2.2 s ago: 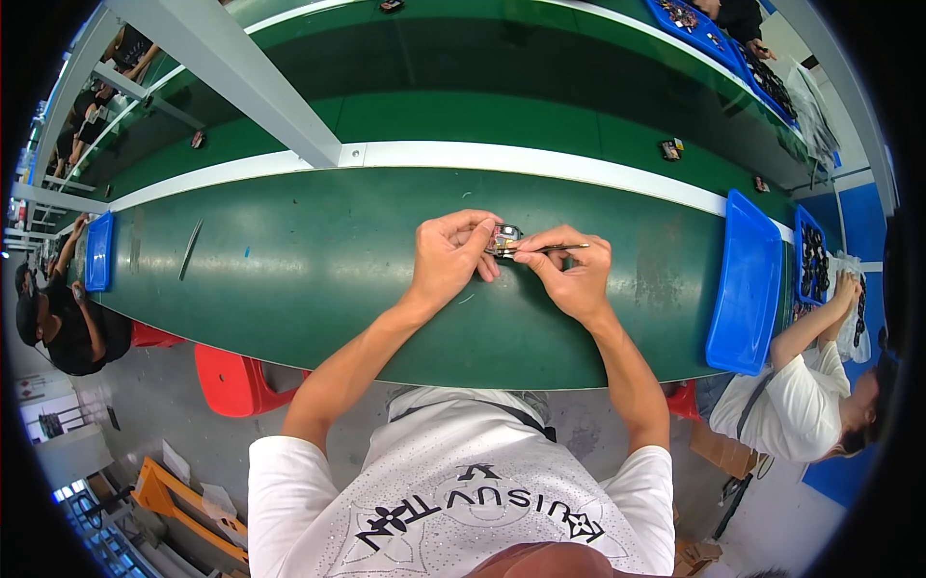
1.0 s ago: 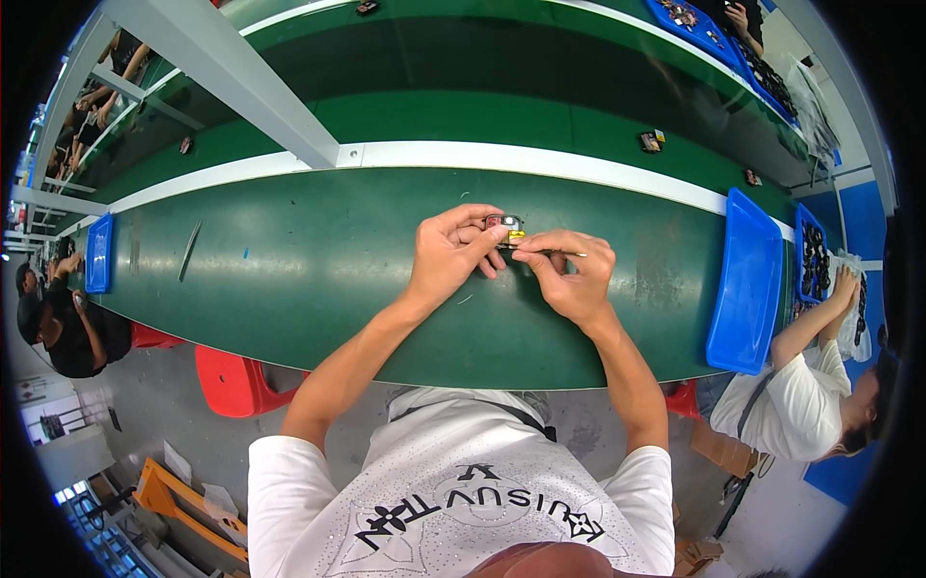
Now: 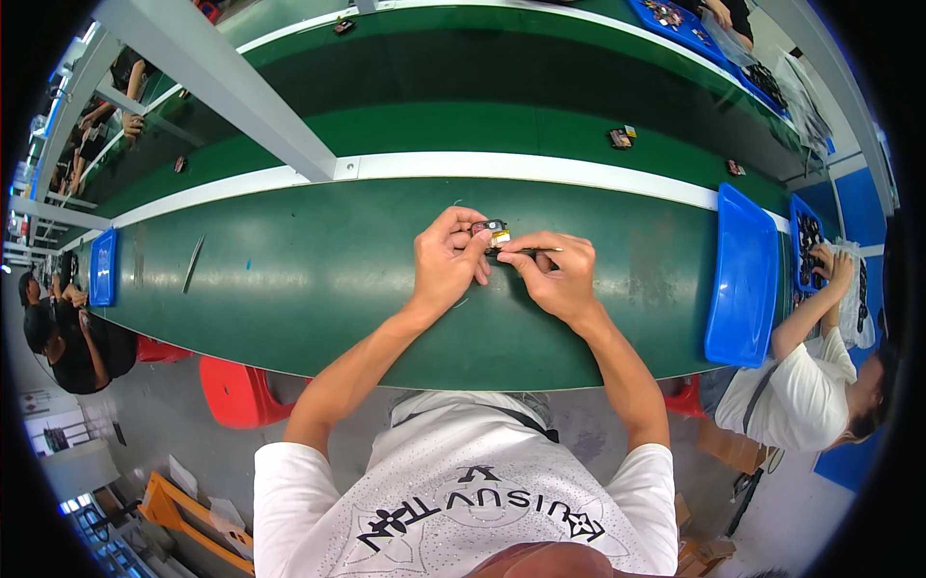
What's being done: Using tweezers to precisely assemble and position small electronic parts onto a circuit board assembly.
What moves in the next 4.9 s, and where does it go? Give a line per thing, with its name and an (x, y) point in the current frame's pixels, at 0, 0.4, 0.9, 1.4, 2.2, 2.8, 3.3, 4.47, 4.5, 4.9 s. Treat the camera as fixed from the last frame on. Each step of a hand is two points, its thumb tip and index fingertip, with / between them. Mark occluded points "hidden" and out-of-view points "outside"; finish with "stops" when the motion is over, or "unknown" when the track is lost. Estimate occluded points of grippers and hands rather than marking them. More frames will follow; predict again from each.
black tweezers: (530, 250) (550, 227) (516, 234) (523, 233) (546, 226) stops
small circuit board assembly: (491, 237) (449, 141) (383, 111) stops
small circuit board assembly: (621, 137) (621, 137) (621, 137) (614, 136) (491, 225) (494, 229) (499, 228) (503, 231) (503, 231) (510, 238)
left hand: (488, 232)/(487, 224) (452, 135)/(449, 135) (519, 102)/(514, 100) (592, 128)/(568, 135) (475, 208)/(476, 208) (484, 217)/(483, 216) (490, 220)/(487, 213) (492, 220)/(493, 216) (492, 220)/(493, 217) (496, 219)/(504, 220)
right hand: (505, 252)/(510, 245) (524, 227)/(533, 220) (502, 236)/(511, 232) (510, 236)/(518, 230) (524, 230)/(530, 222) (524, 228)/(531, 224) (527, 227)/(535, 222) stops

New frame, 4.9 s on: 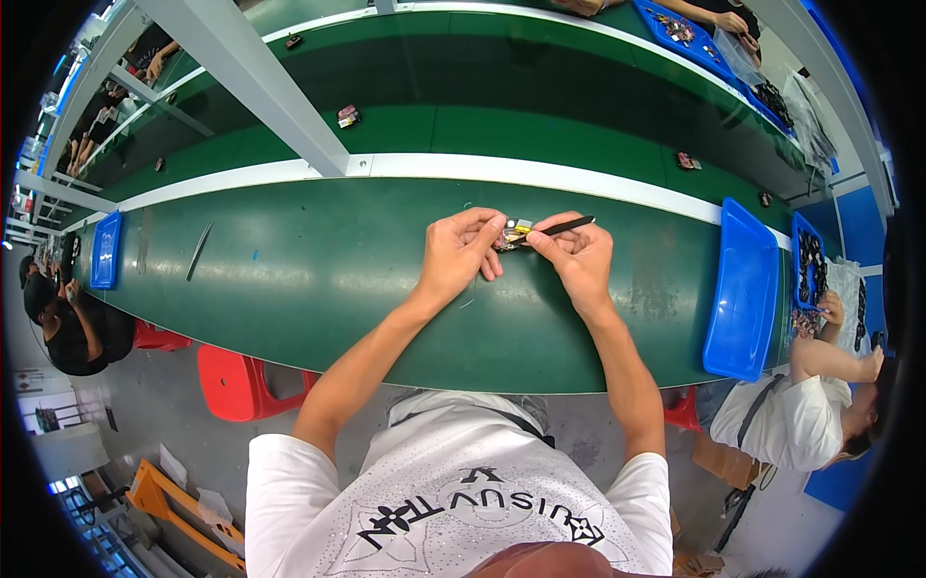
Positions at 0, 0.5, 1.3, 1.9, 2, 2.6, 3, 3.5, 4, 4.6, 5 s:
black tweezers: (553, 230) (554, 243) (556, 249) (552, 253) (552, 253) (563, 263) (556, 264) (558, 238) (551, 252) (540, 265) (550, 251)
small circuit board assembly: (512, 234) (512, 235) (516, 242) (517, 242) (516, 241) (527, 241) (522, 241) (470, 140) (409, 119) stops
small circuit board assembly: (687, 160) (687, 160) (687, 160) (687, 160) (687, 160) (687, 160) (687, 160) (687, 160) (687, 160) (615, 140) (541, 157)
left hand: (499, 221)/(506, 223) (497, 217)/(510, 223) (502, 221)/(511, 226) (502, 223)/(510, 224) (502, 223)/(510, 224) (514, 232)/(522, 221) (512, 235)/(517, 224) (457, 135)/(460, 133) (571, 122)/(570, 122) (623, 138)/(604, 134) (550, 154)/(538, 151)
right hand: (532, 236)/(537, 227) (531, 245)/(539, 242) (531, 250)/(539, 245) (529, 255)/(538, 247) (529, 255)/(537, 248) (536, 257)/(541, 256) (531, 258)/(536, 257) (536, 239)/(546, 228) (533, 252)/(542, 248) (529, 263)/(536, 261) (529, 256)/(537, 250)

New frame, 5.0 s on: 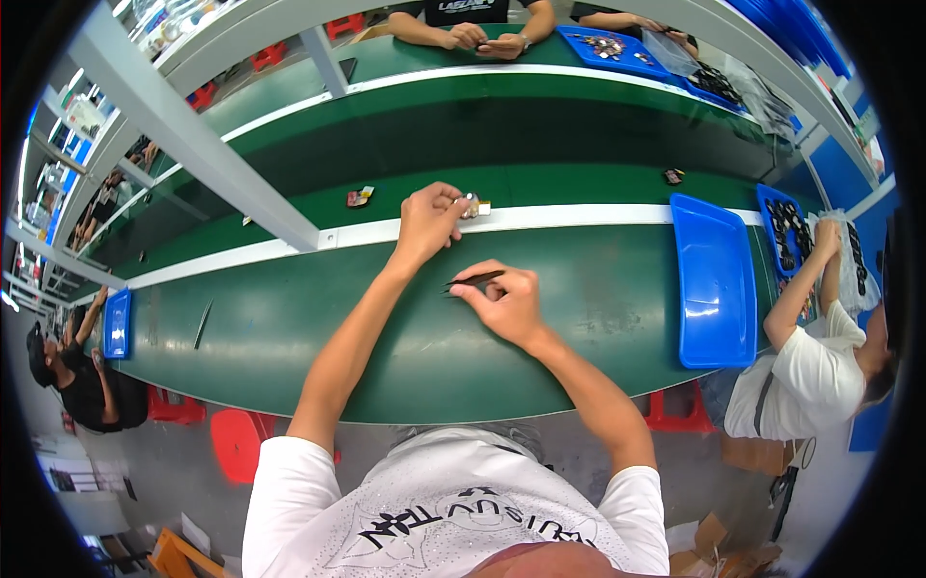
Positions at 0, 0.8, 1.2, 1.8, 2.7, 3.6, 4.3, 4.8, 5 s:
black tweezers: (475, 280) (497, 266) (498, 270) (496, 267) (497, 276) (496, 280) (490, 281) stops
small circuit board assembly: (470, 207) (440, 274) (445, 275) (450, 277) (457, 277) (461, 277) stops
left hand: (468, 202)/(460, 201) (447, 272)/(443, 266) (448, 275)/(445, 267) (452, 276)/(455, 267) (450, 270)/(457, 270) stops
right hand: (458, 288)/(464, 282) (477, 274)/(483, 268) (478, 276)/(485, 270) (480, 274)/(483, 268) (475, 279)/(480, 275) (474, 283)/(480, 278) (469, 285)/(473, 276) (468, 289)/(472, 280) (466, 290)/(470, 283)

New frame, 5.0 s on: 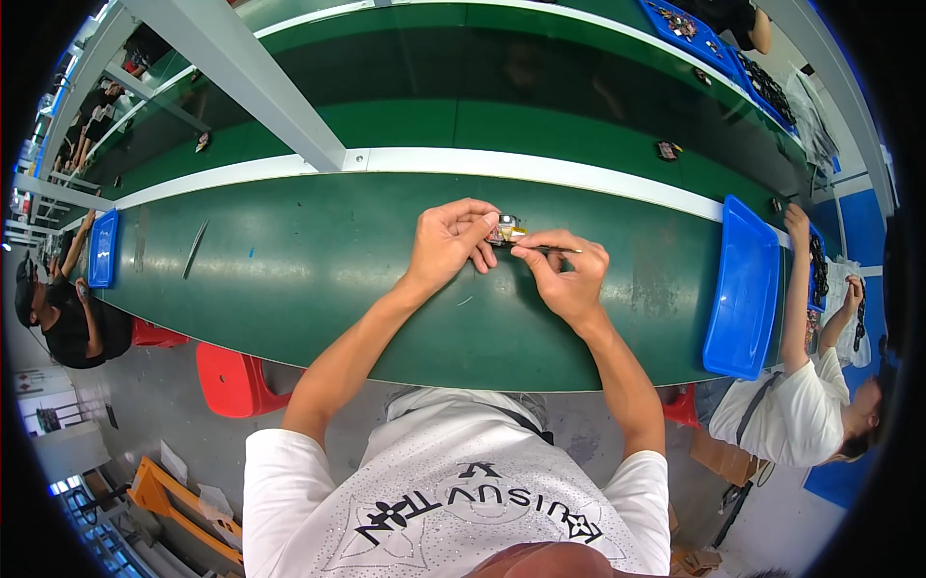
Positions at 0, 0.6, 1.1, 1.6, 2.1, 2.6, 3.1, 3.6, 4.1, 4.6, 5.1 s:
black tweezers: (543, 247) (536, 254) (550, 231) (530, 235) (527, 240) (525, 237) (555, 220) stops
small circuit board assembly: (505, 231) (501, 232) (477, 148) (399, 103) stops
small circuit board assembly: (667, 150) (667, 150) (667, 150) (667, 150) (711, 164) (731, 234) (502, 244) (509, 236) stops
left hand: (493, 217)/(498, 216) (496, 231)/(497, 222) (471, 143)/(466, 141) (502, 86)/(498, 82) (620, 139)/(600, 133) (534, 144)/(526, 146) (476, 206)/(477, 205) (489, 217)/(489, 215) (494, 221)/(495, 214) stops
right hand: (517, 246)/(524, 240) (510, 250)/(516, 248) (529, 227)/(540, 222) (512, 233)/(522, 232) (516, 233)/(520, 231) (506, 242)/(515, 238) (531, 221)/(538, 218) (524, 228)/(534, 222) stops

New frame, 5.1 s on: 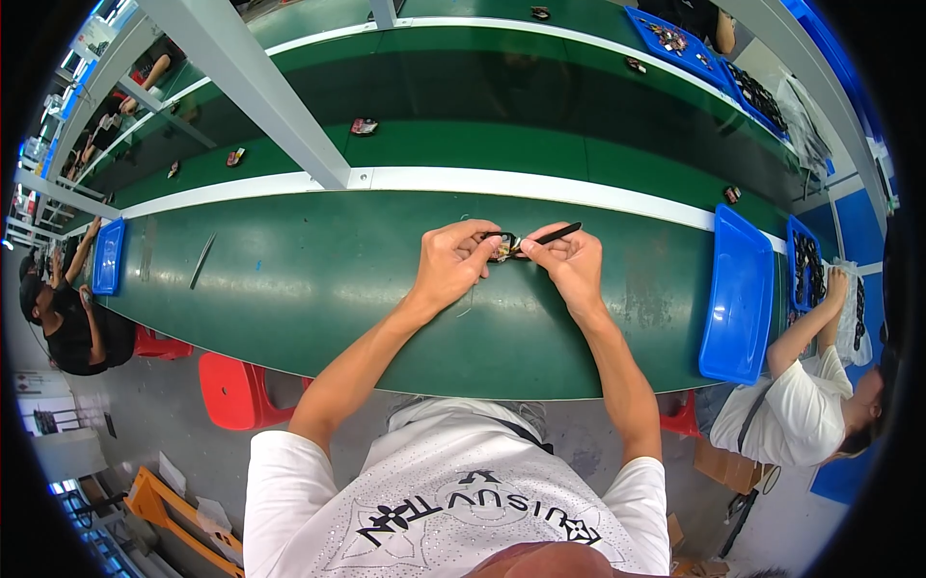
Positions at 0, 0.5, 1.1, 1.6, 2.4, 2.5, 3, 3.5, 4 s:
black tweezers: (548, 237) (551, 240) (550, 244) (546, 248) (538, 253) (537, 254) (532, 266) (528, 264) (539, 242)
small circuit board assembly: (502, 247) (503, 245) (504, 239) (502, 240) (504, 240) (502, 240) (506, 243) (506, 245) (463, 130)
left hand: (497, 239)/(498, 232) (493, 232)/(500, 231) (496, 236)/(501, 226) (494, 234)/(500, 225) (491, 232)/(497, 226) (491, 233)/(498, 227) (496, 242)/(499, 232) (493, 243)/(495, 236) (455, 128)/(440, 124)
right hand: (524, 243)/(529, 239) (526, 244)/(533, 239) (525, 245)/(532, 240) (522, 249)/(529, 244) (515, 254)/(522, 246) (514, 255)/(521, 248) (513, 261)/(517, 260) (508, 264)/(512, 260) (521, 242)/(530, 237)

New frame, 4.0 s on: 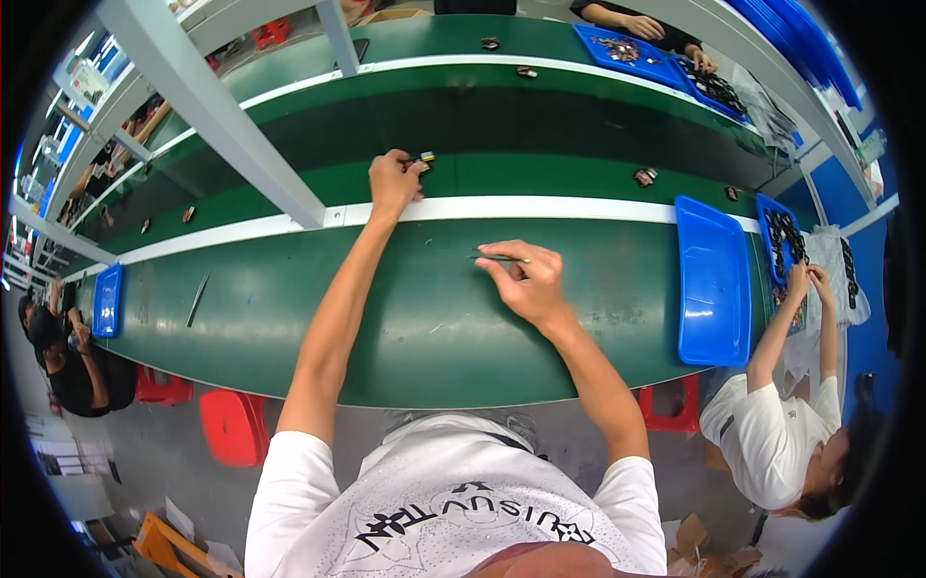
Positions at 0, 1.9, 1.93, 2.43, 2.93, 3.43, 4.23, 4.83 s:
black tweezers: (499, 257) (514, 257) stops
small circuit board assembly: (420, 163) (341, 186) stops
left hand: (418, 163)/(405, 161) (444, 226)/(445, 219) (443, 226)/(445, 219) (445, 224)/(447, 217) (445, 226)/(448, 219) stops
right hand: (483, 259)/(489, 253) (498, 255)/(503, 249) (498, 254)/(503, 248) (498, 260)/(503, 254) (500, 260)/(505, 254) (505, 260)/(509, 253) (499, 260)/(508, 253) (498, 263)/(507, 255)

